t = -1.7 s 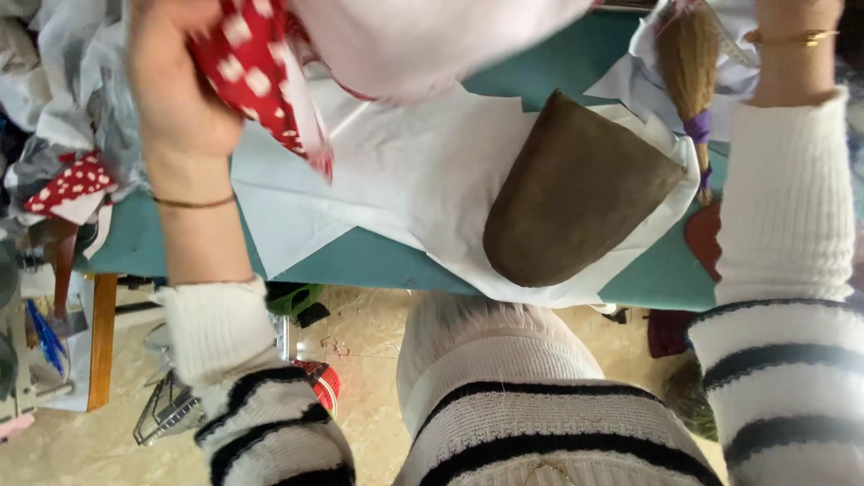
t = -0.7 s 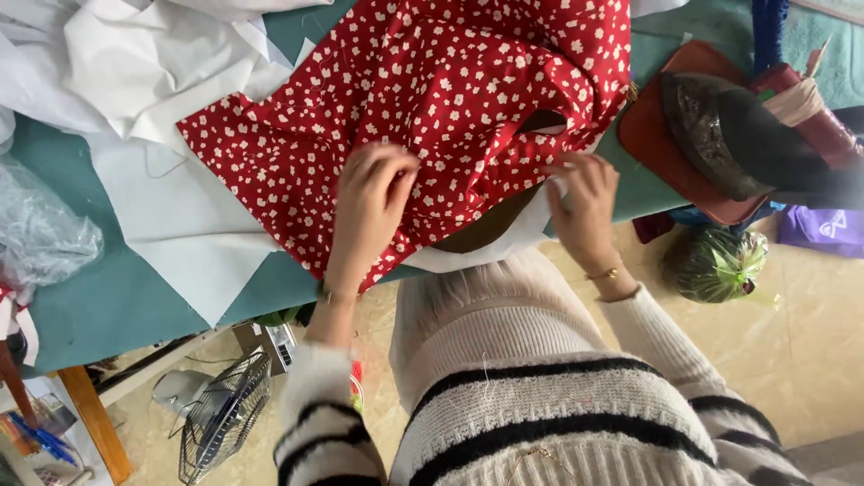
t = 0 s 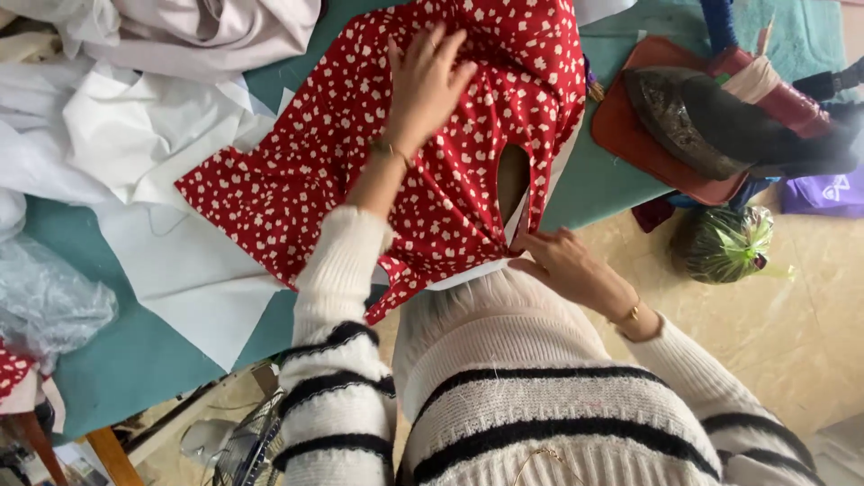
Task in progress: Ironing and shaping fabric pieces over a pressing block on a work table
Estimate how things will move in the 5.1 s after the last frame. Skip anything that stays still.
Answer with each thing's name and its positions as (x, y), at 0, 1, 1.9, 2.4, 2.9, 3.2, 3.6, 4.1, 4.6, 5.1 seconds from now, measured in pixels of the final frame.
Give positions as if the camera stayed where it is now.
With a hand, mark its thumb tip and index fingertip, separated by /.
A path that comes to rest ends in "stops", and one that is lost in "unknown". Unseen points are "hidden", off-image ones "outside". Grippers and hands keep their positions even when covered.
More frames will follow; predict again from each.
red floral garment: (405, 149) (409, 164) (386, 180) (384, 180) (358, 183) (338, 178) (347, 172) (357, 183) (378, 184) (378, 188)
steam iron: (729, 119) (729, 119) (729, 119) (726, 114) (579, 193) (469, 184) (499, 225) (503, 222) (529, 235) (506, 196)
left hand: (474, 61)/(463, 32) (430, 171)/(423, 133) (465, 234)/(412, 180) (465, 259)/(429, 213) (434, 275)/(420, 252) (432, 275)/(422, 257) (418, 274)/(412, 266) (399, 270)/(387, 279) (391, 271)/(375, 270) (392, 220)/(371, 195)
right hand: (511, 265)/(513, 255) (545, 273)/(555, 264) (504, 176)/(494, 136) (711, 83)/(729, 41) (567, 175)/(562, 172) (424, 171)/(447, 131) (466, 217)/(490, 193) (480, 255)/(483, 217) (516, 299)/(509, 255) (476, 203)/(488, 167)

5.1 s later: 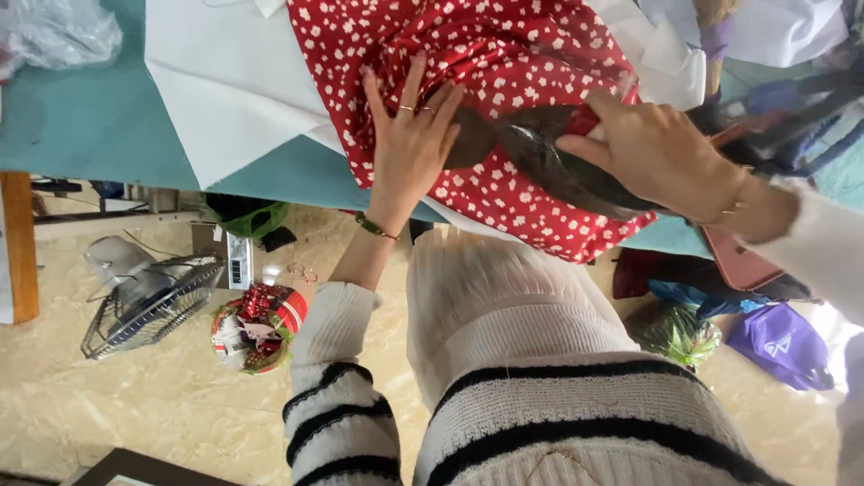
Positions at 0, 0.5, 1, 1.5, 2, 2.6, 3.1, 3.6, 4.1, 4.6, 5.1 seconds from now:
red floral garment: (473, 81) (464, 84) (477, 87) (483, 84) (487, 87) (471, 86) (463, 70) (448, 41) (480, 50) (514, 21) outside
steam iron: (594, 159) (551, 151) (624, 230) (807, 231) (786, 226) (772, 181) stops
left hand: (463, 125)/(463, 83) (425, 106)/(434, 77) (447, 133)/(444, 119) (479, 175)/(466, 162) (451, 155)/(430, 172) (349, 148)/(339, 130) (415, 134)/(400, 107) (432, 166)/(407, 151) (428, 78)/outside outside outside
right hand: (566, 148)/(596, 121) (526, 164)/(544, 150) (582, 270)/(603, 242) (814, 199)/(810, 207) (780, 195)/(785, 198) (576, 157)/(570, 137) (420, 198)/(443, 183) (551, 165)/(547, 132) (592, 112)/(598, 79) outside/(628, 6) (668, 34)/(681, 14)

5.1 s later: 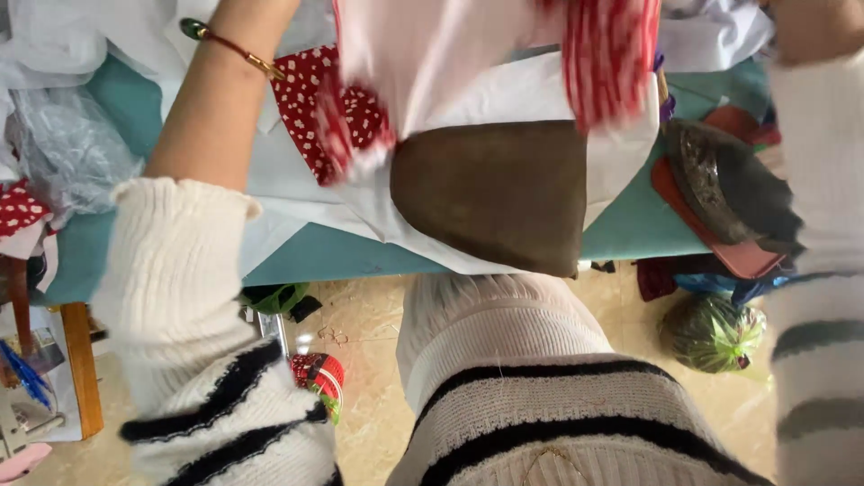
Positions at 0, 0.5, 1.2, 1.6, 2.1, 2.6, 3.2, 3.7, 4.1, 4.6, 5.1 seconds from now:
red floral garment: (466, 61) (481, 101) (484, 100) (496, 89) (490, 90) (483, 91) (470, 100) (470, 100) (470, 100) (456, 89) (466, 105)
steam iron: (736, 182) (736, 182) (736, 182) (736, 182) (736, 182) (736, 182) (736, 182) (677, 223) (544, 155) (553, 177) (570, 157)
left hand: (397, 11)/(400, 16) (491, 208)/(501, 188) (522, 238)/(519, 192) (521, 243)/(521, 197) (533, 193)/(505, 129) (538, 255)/(520, 191) (520, 255)/(506, 213) (516, 253)/(498, 211) (513, 256)/(499, 216) (442, 166)/(433, 139) (508, 242)/(498, 205)
right hand: (611, 80)/(618, 61) (623, 176)/(622, 175) (595, 130)/(598, 127) (589, 173)/(600, 179) (565, 171)/(574, 132) (549, 197)/(556, 149) (720, 161)/(791, 119) (688, 198)/(700, 176) (515, 141)/(539, 118) (520, 183)/(545, 152) (553, 129)/(577, 113)

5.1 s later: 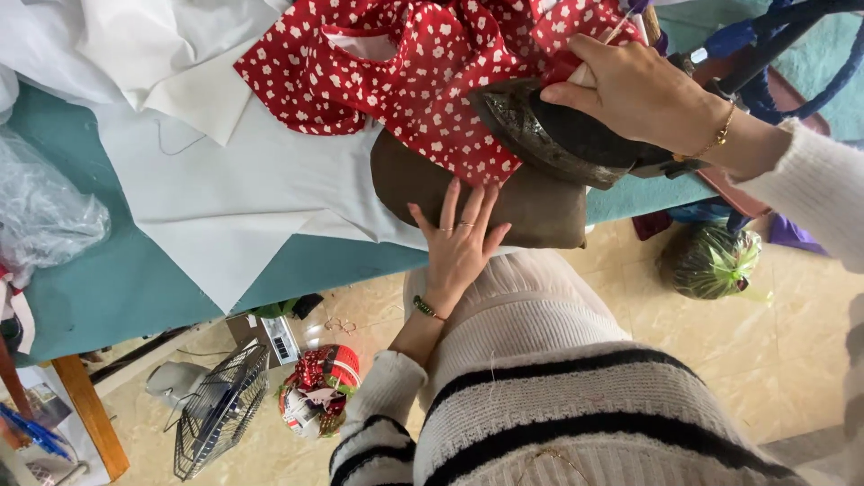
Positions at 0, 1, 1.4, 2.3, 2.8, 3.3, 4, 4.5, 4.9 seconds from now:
red floral garment: (425, 74) (425, 74) (425, 74) (452, 74) (439, 58) (449, 33) (449, 46) (523, 80) (513, 92)
steam iron: (574, 128) (619, 186) (760, 179) (776, 141) stops
left hand: (510, 222)/(495, 186) (443, 213)/(436, 201) (416, 184)/(402, 169) (358, 57)/(360, 75) (298, 40)/(345, 11) outside (377, 58)/(405, 10) (507, 97)/(520, 30) (464, 180)/(480, 151)
right hand: (549, 96)/(572, 72) (603, 195)/(617, 167) (747, 149)/(769, 151) (610, 88)/(615, 68) (385, 121)/outside (418, 140)/(442, 98) (471, 54)/(414, 60) (711, 107)/(688, 85) (682, 151)/(671, 142)

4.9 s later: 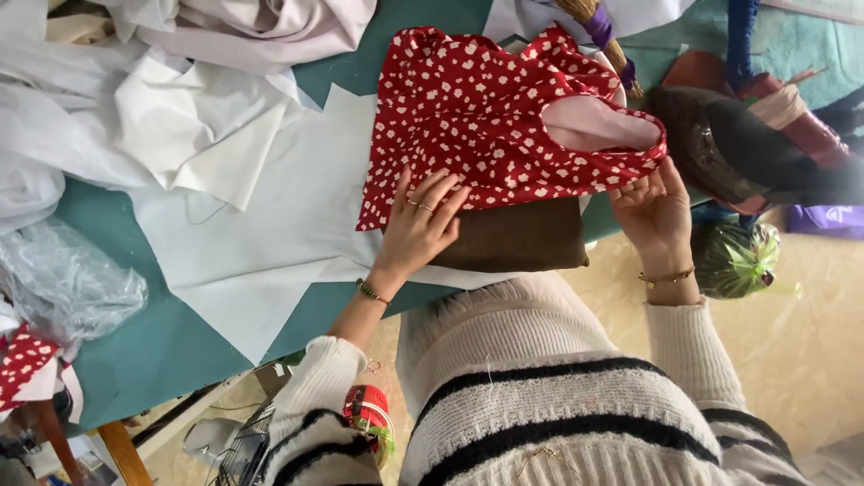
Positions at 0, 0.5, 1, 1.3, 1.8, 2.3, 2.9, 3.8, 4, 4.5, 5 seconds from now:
red floral garment: (499, 128) (499, 143) (492, 130) (462, 158) (476, 155) (482, 149) (480, 135) (477, 113) stops
left hand: (461, 216)/(472, 189) (479, 201)/(483, 185) (428, 202)/(433, 191) (340, 178)/(355, 196) (378, 212)/(372, 189) (369, 171)/(372, 171) (240, 43)/(232, 30) (462, 204)/(464, 168) (442, 194)/(413, 153) (470, 193)/(449, 153) (465, 228)/(436, 190)
right hand: (665, 162)/(653, 156) (650, 183)/(670, 160) (600, 193)/(619, 140) (581, 132)/(573, 99) (543, 147)/(548, 104) (572, 128)/(568, 113) (620, 26)/(624, 35) (521, 153)/(499, 139) (534, 133)/(510, 116) (556, 192)/(562, 147) (761, 115)/(763, 89)

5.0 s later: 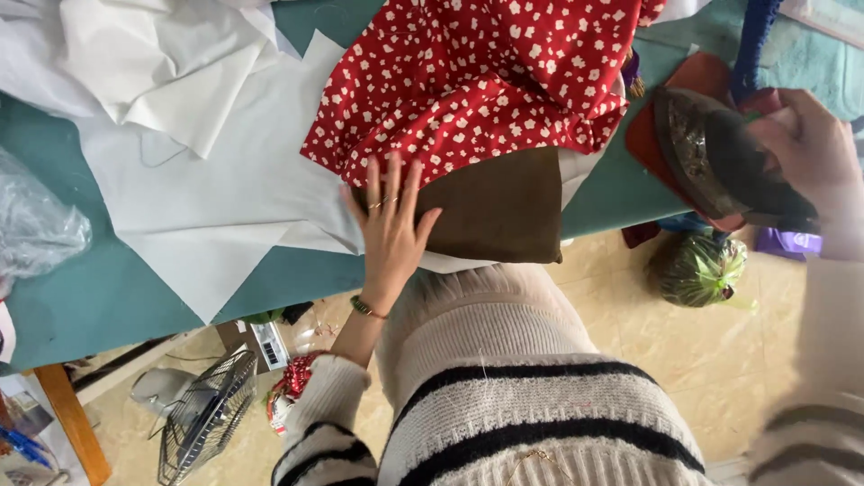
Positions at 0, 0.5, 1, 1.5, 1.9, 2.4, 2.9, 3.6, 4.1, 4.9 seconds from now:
red floral garment: (473, 81) (470, 81) (479, 79) (474, 75) (474, 75) (474, 75) (474, 75) (489, 63) (512, 69) (508, 93)
steam iron: (743, 155) (522, 170) (508, 173) (440, 181) (484, 167) (606, 178) (739, 172) (752, 173) stops
left hand: (443, 206)/(417, 162) (403, 218)/(386, 186) (362, 208)/(362, 182) (325, 200)/(342, 177) (315, 196)/(322, 177) (370, 196)/(368, 180) (392, 186)/(385, 166) (477, 78)/(484, 55) (467, 102)/(443, 121) (436, 121)/(440, 96)
right hand: (758, 130)/(766, 102) (525, 173)/(540, 145) (547, 178)/(560, 148) (452, 196)/(466, 163) (464, 189)/(480, 148) (597, 160)/(618, 147) (726, 161)/(740, 160) (619, 116)/(602, 121) (564, 142)/(566, 129) (604, 116)/(621, 103)

